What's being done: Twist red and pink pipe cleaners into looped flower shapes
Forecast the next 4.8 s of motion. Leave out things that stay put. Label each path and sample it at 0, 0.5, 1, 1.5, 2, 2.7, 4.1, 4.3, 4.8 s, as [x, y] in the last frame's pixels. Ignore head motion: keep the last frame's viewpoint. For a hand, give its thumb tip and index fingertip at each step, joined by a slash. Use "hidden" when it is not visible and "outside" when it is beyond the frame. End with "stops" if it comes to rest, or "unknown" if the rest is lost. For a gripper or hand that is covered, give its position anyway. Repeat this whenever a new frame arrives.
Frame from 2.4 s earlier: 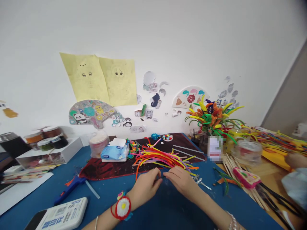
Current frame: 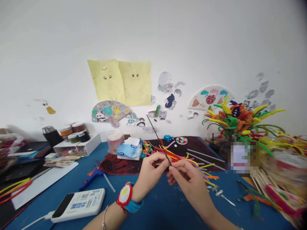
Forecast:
thin dark green floral wire: [167, 158] [170, 155] [183, 159] [178, 154] [177, 156] [186, 157] [190, 157] [187, 155] [181, 160]
left hand: [170, 159]/[171, 160] [171, 150]/[173, 156] [182, 160]/[183, 159] [179, 157]/[174, 160] [177, 160]/[175, 164] [177, 158]/[180, 155] [178, 162]/[175, 170] [176, 157]/[174, 159] [181, 154]/[189, 164]
right hand: [172, 168]/[172, 169] [180, 150]/[174, 150] [182, 145]/[180, 149] [179, 146]/[176, 153] [181, 143]/[180, 144] [188, 141]/[187, 142] [191, 139]/[187, 137] [191, 139]/[187, 139] [188, 140]/[184, 140]

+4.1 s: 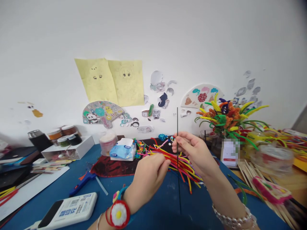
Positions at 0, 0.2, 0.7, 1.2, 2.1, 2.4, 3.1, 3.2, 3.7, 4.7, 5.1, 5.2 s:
thin dark green floral wire: [177, 157] [174, 156] [168, 161] [167, 163] [169, 157] [169, 154] [170, 152] [171, 152] [171, 153] [174, 154] [191, 146] [189, 145]
left hand: [167, 162]/[163, 170] [165, 158]/[163, 160] [169, 154]/[176, 164] [165, 170]/[169, 174] [169, 166]/[172, 165] [170, 161]/[166, 162] [166, 161]/[170, 158] [166, 162]/[170, 160] [168, 162]/[170, 158] [171, 162]/[175, 168] [172, 161]/[175, 164] [169, 159]/[172, 160]
right hand: [178, 139]/[175, 137] [178, 139]/[174, 139] [174, 140]/[172, 140] [170, 146]/[167, 147] [177, 140]/[177, 142] [179, 138]/[178, 140] [179, 138]/[181, 140] [186, 136]/[187, 137] [182, 139]/[181, 141] [183, 139]/[175, 140] [227, 124]/[214, 118] [222, 124]/[208, 119]

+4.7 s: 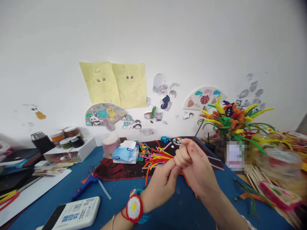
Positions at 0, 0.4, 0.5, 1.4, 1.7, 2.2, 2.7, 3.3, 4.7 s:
thin dark green floral wire: [182, 158] [198, 149] [196, 148] [181, 146] [186, 140] [194, 155] hidden hidden hidden
bunch of red pipe cleaners: hidden hidden hidden hidden hidden hidden hidden [160, 157] [145, 152]
pile of multicolored pipe cleaners: [165, 160] [165, 160] [165, 160] [165, 160] [165, 160] [165, 160] [165, 160] [173, 165] [172, 173]
left hand: [178, 165]/[182, 172] [179, 165]/[182, 168] [175, 162]/[178, 163] [160, 164]/[164, 157] [161, 159]/[159, 155] [152, 163]/[150, 157] [152, 165]/[152, 158] [153, 154]/[153, 156] [134, 137]/[137, 142]
right hand: [192, 142]/[183, 143] [237, 126]/[223, 121] [231, 126]/[217, 122] [189, 145]/[185, 143] [195, 135]/[193, 135] [196, 153]/[195, 155] [167, 165]/[163, 162] [172, 165]/[171, 165] [168, 168]/[166, 175]

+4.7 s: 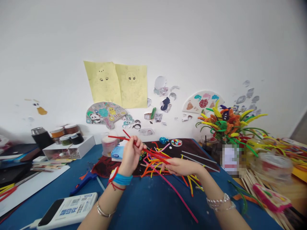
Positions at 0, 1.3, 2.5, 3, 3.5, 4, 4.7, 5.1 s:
bunch of red pipe cleaners: [144, 149] [136, 162] [229, 129] [168, 151] [167, 156] [189, 132] [176, 146] [168, 156]
pile of multicolored pipe cleaners: [169, 166] [170, 167] [171, 174] stops
light pink pipe cleaner: hidden hidden hidden [161, 156] [163, 160] [189, 130] hidden hidden
left hand: [135, 136]/[137, 141] [146, 149]/[146, 147] [179, 186]/[184, 175] [179, 190]/[179, 173] [179, 189]/[176, 170] [178, 190]/[176, 170] [139, 148]/[142, 147] [152, 157]/[148, 155]
right hand: [166, 166]/[163, 173] [176, 158]/[175, 159] [218, 134]/[212, 136] [168, 153]/[168, 155] [166, 158]/[167, 160] [187, 134]/[184, 136] [174, 148]/[173, 150] [169, 155]/[169, 160]

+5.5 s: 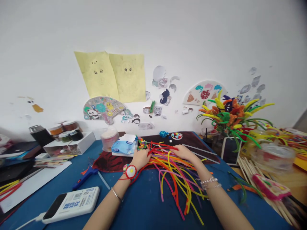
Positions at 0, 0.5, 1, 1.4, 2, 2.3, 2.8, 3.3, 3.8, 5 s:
bunch of red pipe cleaners: [173, 148] [175, 153] [167, 154] [166, 152] [175, 146] [168, 149] [164, 148] [176, 138] [165, 153] [153, 155]
pile of multicolored pipe cleaners: [171, 166] [173, 169] [171, 168] [171, 168] [174, 168] [172, 166] [168, 173] stops
left hand: [153, 154]/[151, 153] [155, 171]/[152, 165] [154, 159]/[150, 164] [152, 157]/[151, 159] [150, 149]/[148, 147] [151, 145]/[151, 147] [104, 121]/[109, 123] [155, 137]/[160, 135] [145, 124]/[150, 124] [135, 121]/[140, 122]
right hand: [171, 149]/[173, 154] [173, 156]/[178, 159] [162, 157]/[163, 163] [163, 152]/[162, 158] [172, 146]/[166, 153] [165, 150]/[162, 156] [167, 146]/[164, 149] [173, 134]/[171, 134] [159, 148]/[158, 150] [151, 152]/[147, 150]

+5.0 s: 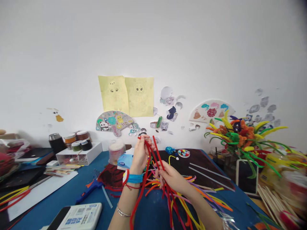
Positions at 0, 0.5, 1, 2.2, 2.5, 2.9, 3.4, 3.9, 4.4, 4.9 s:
bunch of red pipe cleaners: [161, 172] [159, 168] [161, 176] [153, 173] [158, 154] [166, 155] [166, 161] [167, 171] [173, 159] [177, 161]
left hand: [145, 137]/[150, 137] [150, 139]/[155, 141] [157, 144]/[160, 146] [136, 149]/[133, 150] [129, 140]/[131, 141] [134, 138]/[136, 144] [137, 139]/[137, 147] unknown
right hand: [159, 169]/[154, 166] [167, 160]/[161, 159] [163, 170]/[159, 175] [163, 182]/[163, 189] [179, 158]/[183, 171] [201, 152]/[204, 168] [198, 153]/[190, 150] [180, 158]/[174, 157] [178, 161]/[174, 161] [180, 164]/[174, 161]

